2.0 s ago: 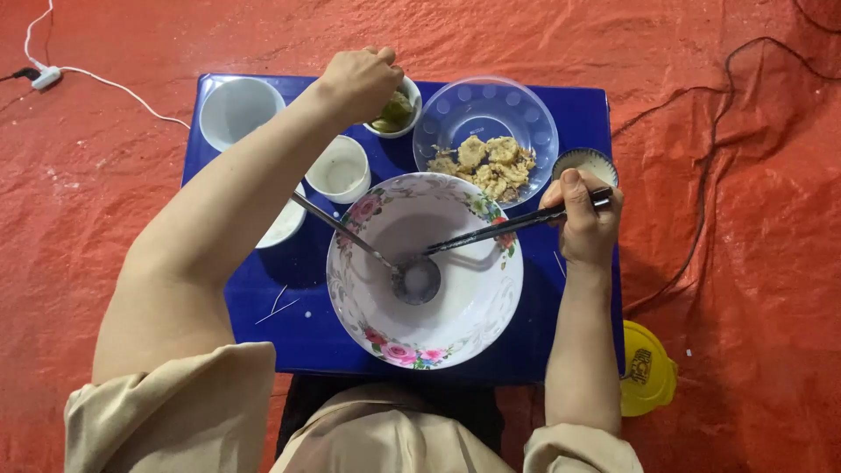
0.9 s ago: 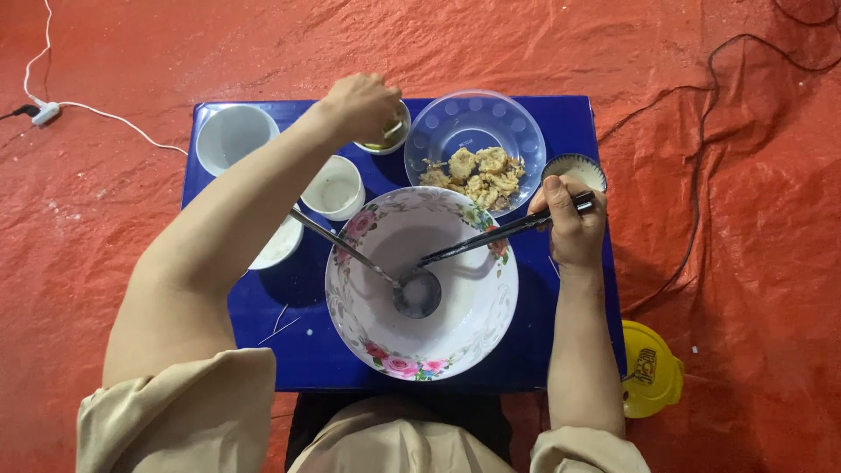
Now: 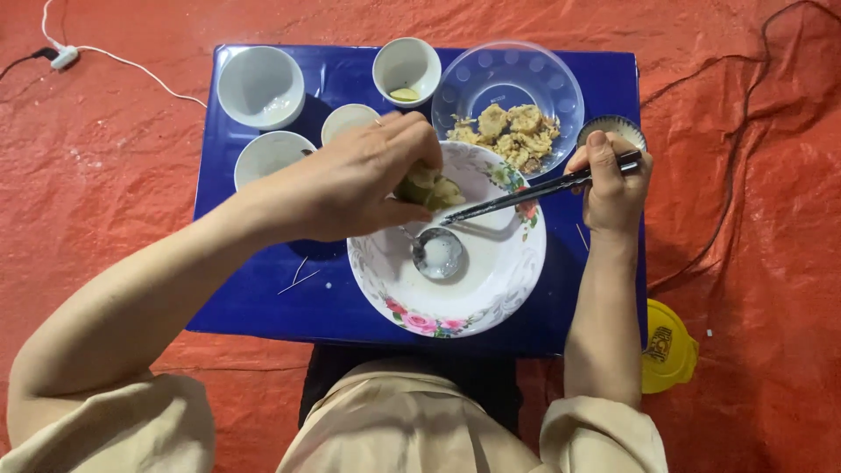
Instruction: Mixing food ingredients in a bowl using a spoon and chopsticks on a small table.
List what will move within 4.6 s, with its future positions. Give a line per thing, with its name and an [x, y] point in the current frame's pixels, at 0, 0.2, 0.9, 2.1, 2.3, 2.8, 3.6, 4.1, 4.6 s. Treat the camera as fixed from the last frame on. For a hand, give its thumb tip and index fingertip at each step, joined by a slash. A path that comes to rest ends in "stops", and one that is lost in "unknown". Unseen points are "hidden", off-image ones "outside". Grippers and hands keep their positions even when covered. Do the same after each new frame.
green lime half: [428, 187] [432, 191] [430, 190] [431, 211] [428, 206] [431, 185] stops
left hand: [422, 216]/[426, 171] [423, 216]/[441, 165] [409, 222]/[443, 171] [420, 214]/[439, 193] [414, 196]/[433, 183] [419, 172]/[434, 170] [430, 165]/[435, 165] stops

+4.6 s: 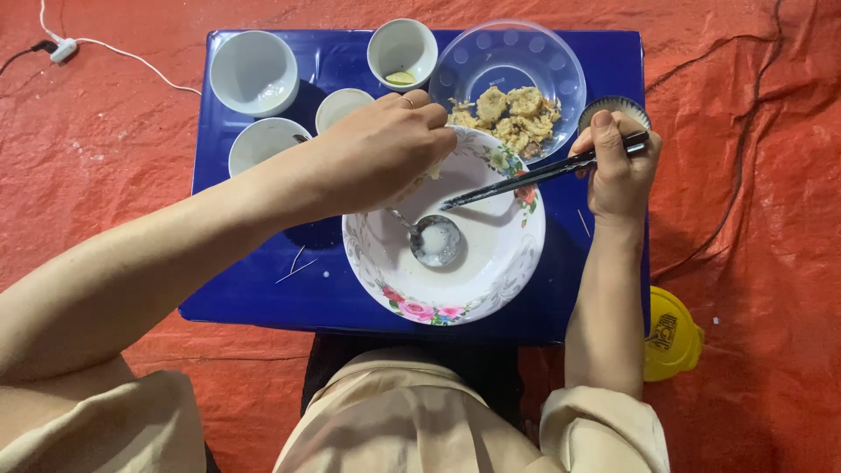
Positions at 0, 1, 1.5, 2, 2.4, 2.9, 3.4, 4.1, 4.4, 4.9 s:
green lime half: [428, 171] [416, 150] [300, 71] [464, 74] [452, 36] [415, 66] [394, 73] stops
pair of black chopsticks: [545, 172] [544, 170] [552, 174] [550, 181] [547, 183] [546, 188] [553, 187] [552, 180] [558, 195] [551, 221]
left hand: [422, 158]/[429, 154] [411, 167]/[428, 143] [334, 111]/[330, 50] [465, 98]/[471, 62] [454, 60]/[458, 30] [412, 80]/[419, 53] [356, 53]/[352, 22] [339, 130]/[321, 103] [357, 158]/[371, 146] [364, 226]/[376, 221]
right hand: [607, 109]/[584, 149] [599, 114]/[577, 149] [613, 118]/[593, 147] [606, 127]/[586, 158] [604, 129]/[583, 159] [603, 132]/[585, 163] [613, 134]/[593, 168] [612, 127]/[592, 163] [624, 140]/[602, 184] [602, 149]/[594, 199]

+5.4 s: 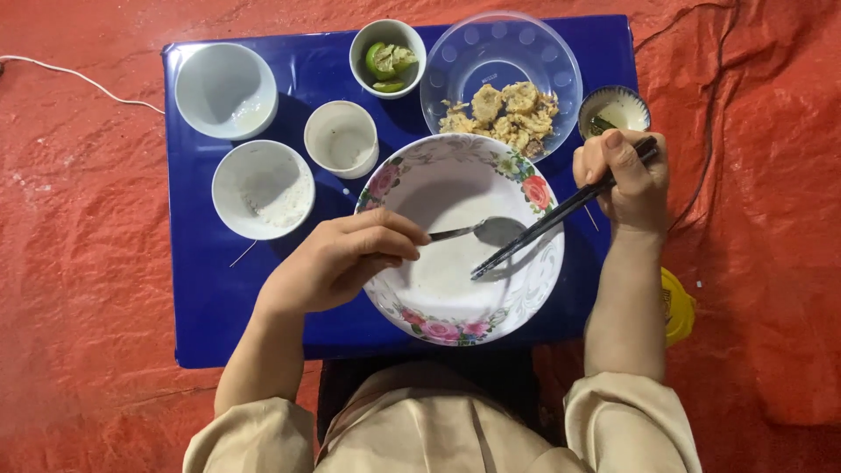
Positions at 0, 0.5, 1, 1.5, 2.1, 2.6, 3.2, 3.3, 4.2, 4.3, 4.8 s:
metal spoon: [449, 234] [385, 267] [395, 229] [460, 249] [447, 198] [413, 259] [461, 220] [469, 239] [473, 245] [462, 267] [469, 205]
pair of black chopsticks: [565, 209] [582, 185] [595, 189] [610, 194] [601, 189] [604, 184] [604, 188] [608, 190] stops
left hand: [399, 249]/[413, 258] [374, 308]/[377, 296] [414, 291]/[424, 271] [407, 296]/[439, 287] [405, 245]/[421, 234] [398, 296]/[402, 275] [461, 275]/[466, 254] [453, 293]/[464, 274] [435, 297]/[457, 290] [413, 319]/[433, 309] [417, 253]/[442, 242]
right hand: [611, 130]/[602, 181] [660, 120]/[631, 161] [688, 115]/[651, 160] [726, 113]/[677, 164] [699, 113]/[660, 158] [707, 106]/[665, 153] [708, 108]/[664, 154] [712, 107]/[669, 154] stops

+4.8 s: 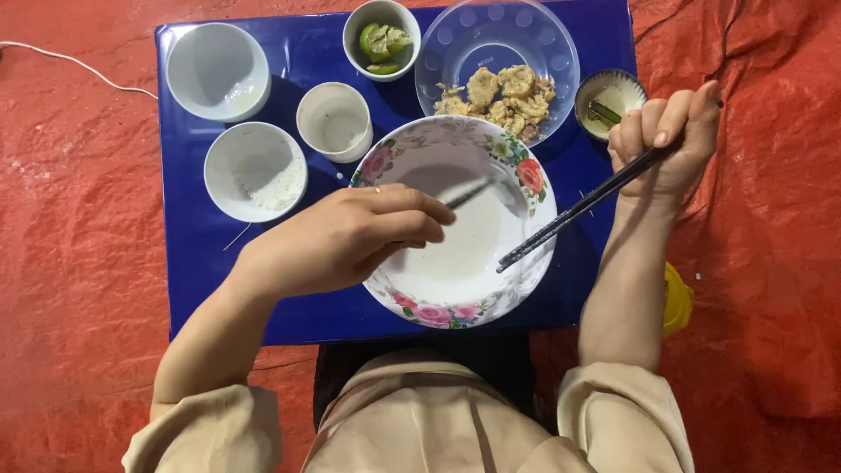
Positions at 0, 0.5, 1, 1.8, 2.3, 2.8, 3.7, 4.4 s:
metal spoon: [460, 200] [394, 268] [393, 192] [441, 268] [364, 234] [421, 249] [372, 239] [397, 212]
pair of black chopsticks: [610, 185] [603, 175] [604, 172] [609, 170] [601, 160] [580, 146] stops
left hand: [407, 249]/[431, 238] [383, 295]/[381, 281] [384, 234]/[384, 219] [396, 322]/[416, 309] [353, 268]/[353, 256] [374, 275]/[381, 271] [380, 306]/[383, 290] [401, 283]/[410, 267]
right hand: [717, 93]/[673, 145] [716, 89]/[671, 138] [724, 87]/[677, 135] [734, 82]/[687, 134] [720, 87]/[672, 135] [695, 107]/[643, 130] [685, 102]/[632, 133] [688, 96]/[639, 131]

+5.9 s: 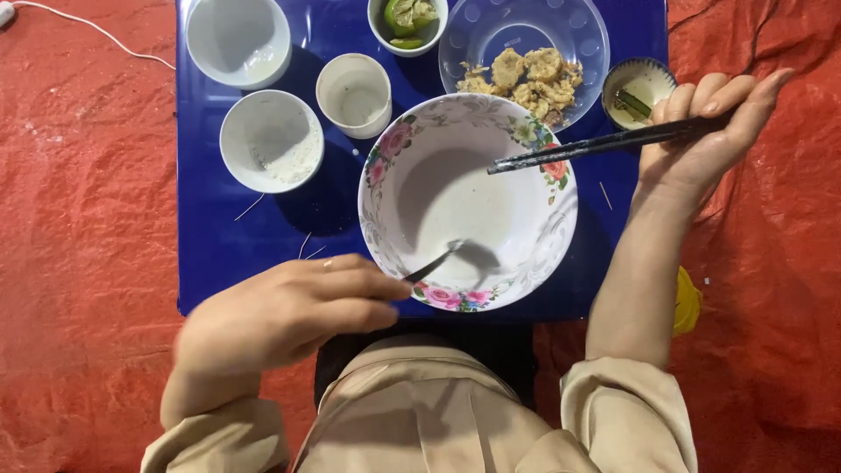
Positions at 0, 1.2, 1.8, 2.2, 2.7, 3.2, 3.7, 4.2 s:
metal spoon: [424, 271] [408, 271] [406, 204] [392, 201] [442, 220] [379, 207] [416, 156] [434, 128]
pair of black chopsticks: [618, 139] [618, 138] [624, 134] [621, 132] [625, 134] [618, 137] [604, 146] [600, 150]
left hand: [363, 331]/[390, 319] [377, 292]/[384, 287] [355, 263]/[357, 257] [356, 276]/[358, 269] [396, 243]/[404, 237] [303, 228]/[309, 224] [391, 204]/[409, 182] [396, 123]/[405, 111]
right hand: [787, 90]/[718, 123] [767, 85]/[698, 123] [779, 90]/[716, 119] [781, 90]/[713, 118] [776, 88]/[713, 119] [760, 91]/[694, 124] [727, 100]/[670, 132] [722, 103]/[662, 137]

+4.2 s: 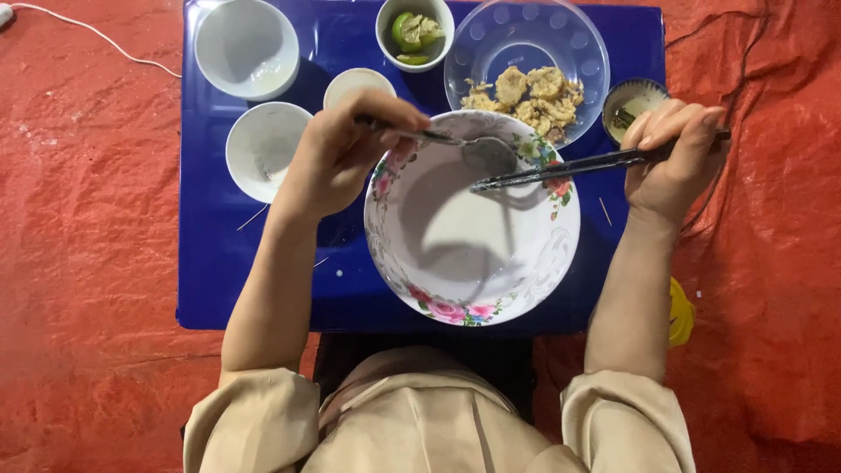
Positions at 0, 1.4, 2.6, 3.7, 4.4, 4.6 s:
metal spoon: [443, 139] [439, 205] [452, 192] [417, 187] [410, 208] [441, 211]
pair of black chopsticks: [601, 162] [611, 183] [600, 185] [606, 181] [615, 179] [615, 180]
left hand: [404, 133]/[415, 122] [422, 202]/[428, 186] [451, 242]/[454, 221] [395, 239]/[402, 225] [434, 255]/[450, 237] [459, 264]/[479, 250]
right hand: [718, 119]/[660, 149] [735, 117]/[674, 160] [692, 119]/[647, 162] [710, 112]/[660, 156] [730, 114]/[674, 155] [733, 115]/[677, 157]

